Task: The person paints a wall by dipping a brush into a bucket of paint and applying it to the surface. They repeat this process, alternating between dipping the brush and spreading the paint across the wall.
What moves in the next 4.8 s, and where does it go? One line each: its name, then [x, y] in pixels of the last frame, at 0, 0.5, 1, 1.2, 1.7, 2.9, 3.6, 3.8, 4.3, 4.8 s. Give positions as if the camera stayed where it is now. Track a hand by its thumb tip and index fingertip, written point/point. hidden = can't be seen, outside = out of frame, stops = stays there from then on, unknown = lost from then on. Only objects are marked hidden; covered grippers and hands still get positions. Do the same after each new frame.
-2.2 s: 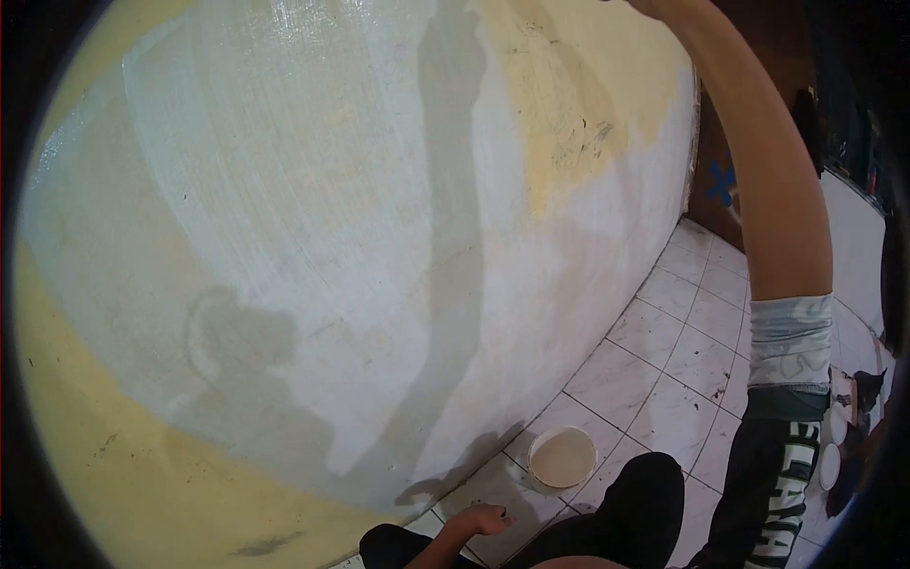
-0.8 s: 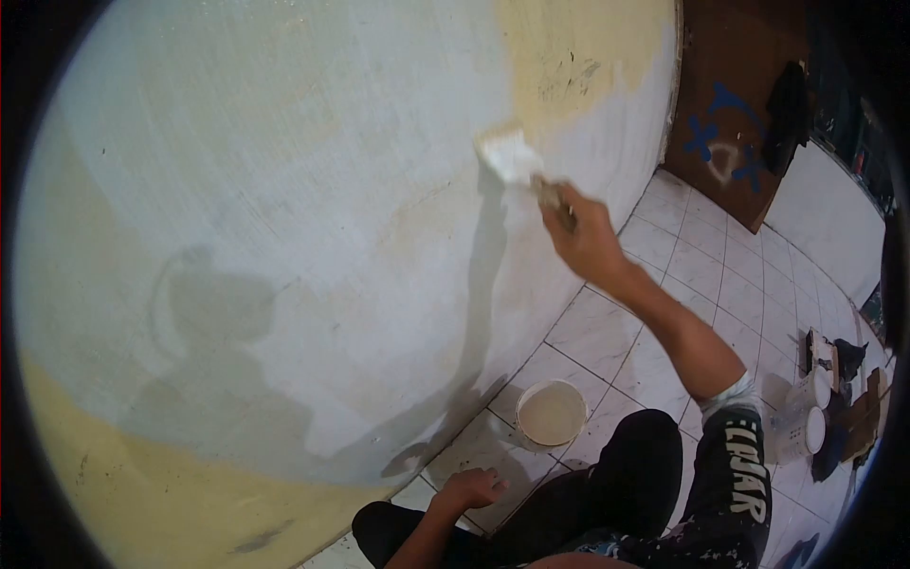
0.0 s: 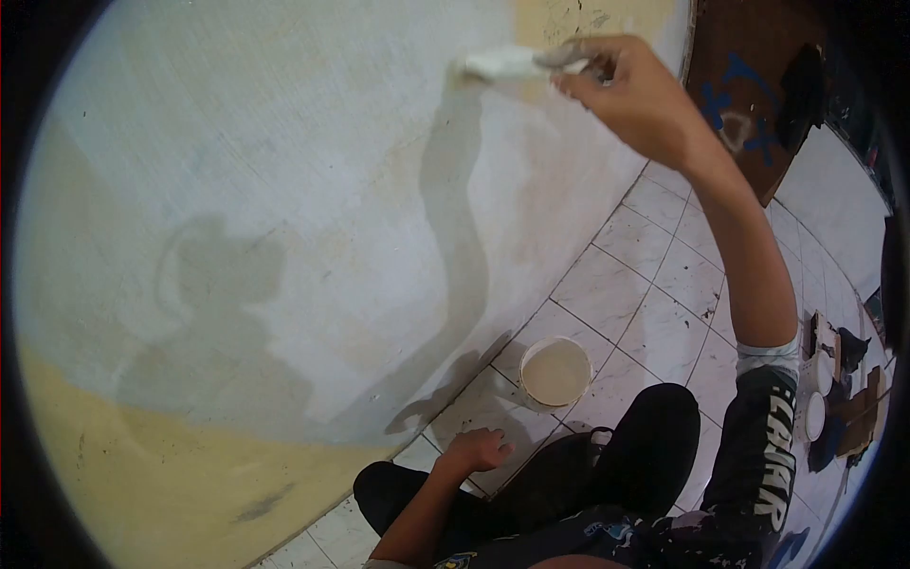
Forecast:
wide paintbrush: [519, 61] [533, 230] [558, 376] [543, 378] [541, 383] [581, 352] [592, 331] [603, 243] outside outside
left hand: [512, 446]/[498, 442] [501, 460]/[486, 453] [508, 459]/[493, 453] [509, 459]/[493, 451] [502, 459]/[487, 452] [506, 454]/[492, 446] [512, 451]/[497, 443] [515, 449]/[499, 444] [510, 445]/[495, 440] [505, 450]/[491, 448]
right hand: [565, 80]/[558, 73] [559, 255]/[554, 234] [575, 370]/[562, 372] [563, 376]/[549, 377] [561, 385]/[552, 383] [601, 346]/[598, 348] [614, 324]/[606, 335] [633, 256]/[617, 257] outside outside

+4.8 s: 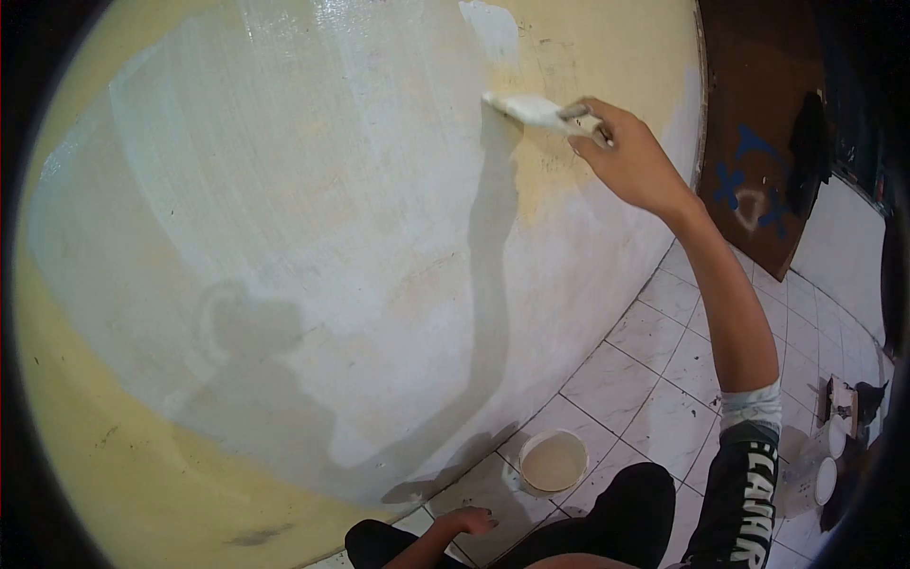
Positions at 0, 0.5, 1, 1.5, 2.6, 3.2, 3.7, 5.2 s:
wide paintbrush: [545, 115] [514, 16] outside [546, 187] outside [558, 141] [552, 181] [551, 248]
left hand: [497, 526]/[485, 524] [505, 534]/[488, 539] [508, 520]/[490, 522] [509, 512]/[491, 517] [509, 516]/[495, 516] [520, 498]/[502, 506] [509, 511]/[491, 521] [515, 505]/[500, 507]
right hand: [578, 138]/[571, 114] [549, 37]/[541, 19] outside [581, 216]/[568, 196] [501, 6]/outside [601, 168]/[584, 151] [580, 212]/[566, 191] [574, 269]/[565, 255]

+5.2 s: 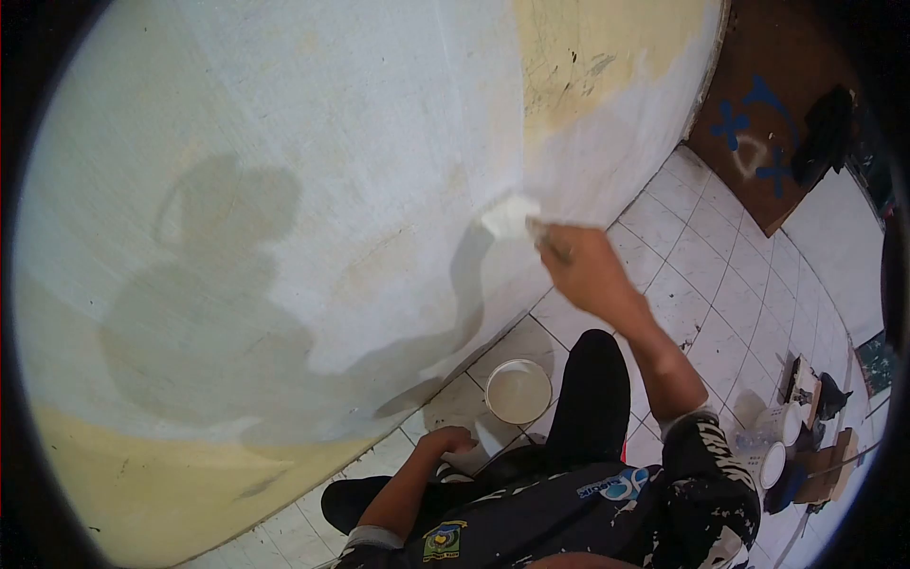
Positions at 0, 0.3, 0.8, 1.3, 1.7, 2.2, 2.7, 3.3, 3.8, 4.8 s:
wide paintbrush: [520, 220] [530, 103] [512, 303] [459, 206] [463, 278] [447, 216] [453, 299] [535, 103] [549, 182] [583, 46]
right hand: [545, 251]/[536, 229] [564, 164]/[560, 123] [527, 325]/[520, 304] [489, 263]/[481, 224] [483, 325]/[475, 289] [478, 276]/[467, 238] [476, 340]/[466, 312] [577, 139]/[573, 116] [565, 219]/[561, 193] [612, 87]/[608, 67]

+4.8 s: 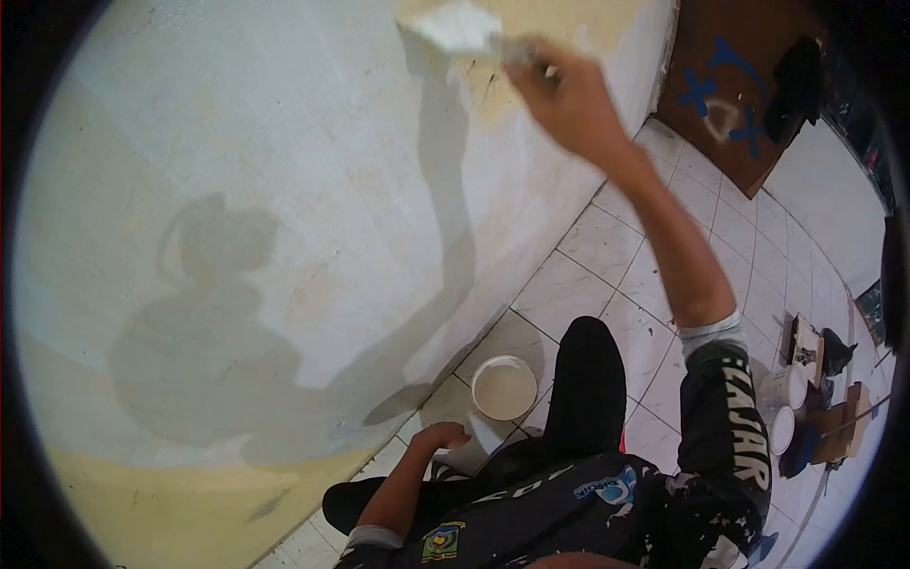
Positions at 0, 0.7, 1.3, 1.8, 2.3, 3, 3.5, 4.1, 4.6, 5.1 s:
wide paintbrush: [476, 36] [494, 151] [459, 22] [487, 68] [479, 51] [466, 25] [496, 95] [518, 159] [517, 154] [516, 148]
right hand: [513, 71]/[509, 51] [520, 157]/[521, 148] [490, 59]/[486, 35] [521, 70]/[518, 54] unknown

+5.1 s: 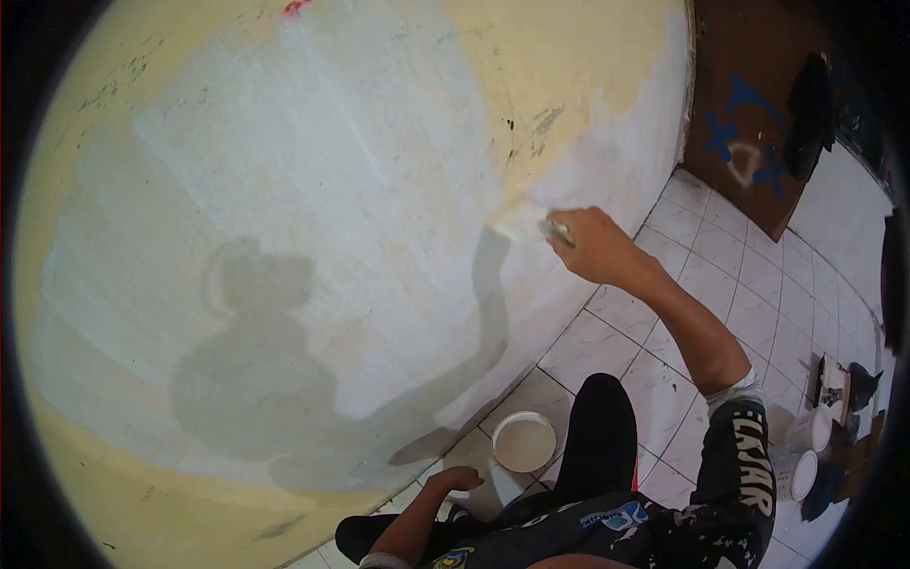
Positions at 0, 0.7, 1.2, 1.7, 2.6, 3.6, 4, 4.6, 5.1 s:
wide paintbrush: [530, 223] [519, 102] [551, 239] [559, 280] [569, 334] [569, 407] [565, 410] [564, 406] [586, 402]
small white paint bucket: [523, 442] [523, 442] [523, 442] [523, 442] [525, 441] [576, 407] stops
left hand: [483, 486]/[472, 486] [491, 458]/[482, 459] [515, 439]/[512, 438] [508, 441]/[506, 436] [495, 429]/[499, 443] [587, 458]/[570, 458] [565, 459]/[554, 457] stops
right hand: [556, 235]/[554, 224] [546, 137]/[546, 120] [571, 251]/[573, 229] [553, 145]/[553, 126] [583, 348]/[583, 335] [586, 404]/[577, 402] [581, 407]/[573, 408] [576, 411]/[570, 408] [595, 399]/[604, 403]

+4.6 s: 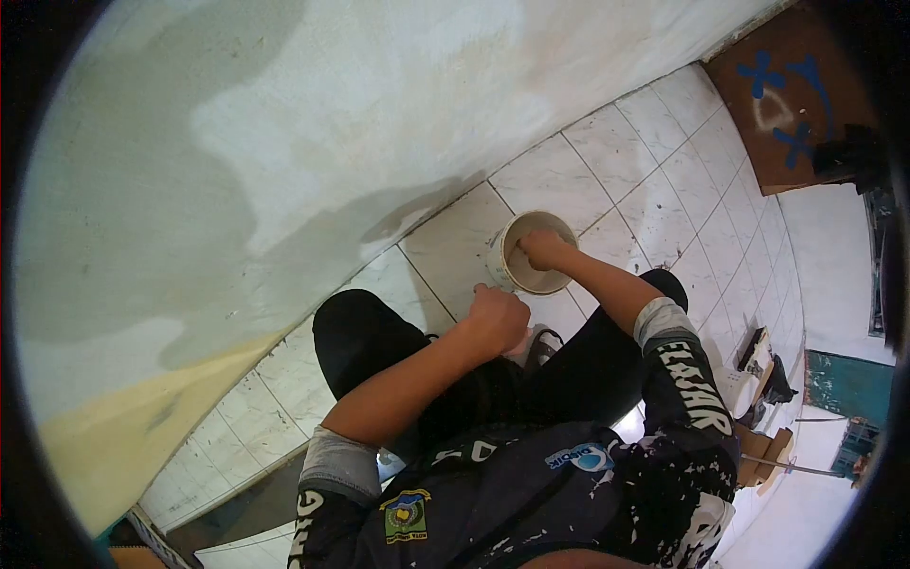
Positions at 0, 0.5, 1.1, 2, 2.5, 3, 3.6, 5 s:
wide paintbrush: [522, 248] [562, 256] [605, 245] hidden hidden hidden outside hidden
left hand: [524, 336]/[507, 323] [530, 333]/[506, 324] [562, 345]/[536, 338] [558, 341]/[532, 335] [529, 325]/[509, 325] [519, 322]/[504, 324] [538, 328]/[517, 323] [532, 323]/[512, 318]
right hand: [537, 259]/[528, 253] [576, 256]/[585, 266] [624, 244]/[626, 256] unknown

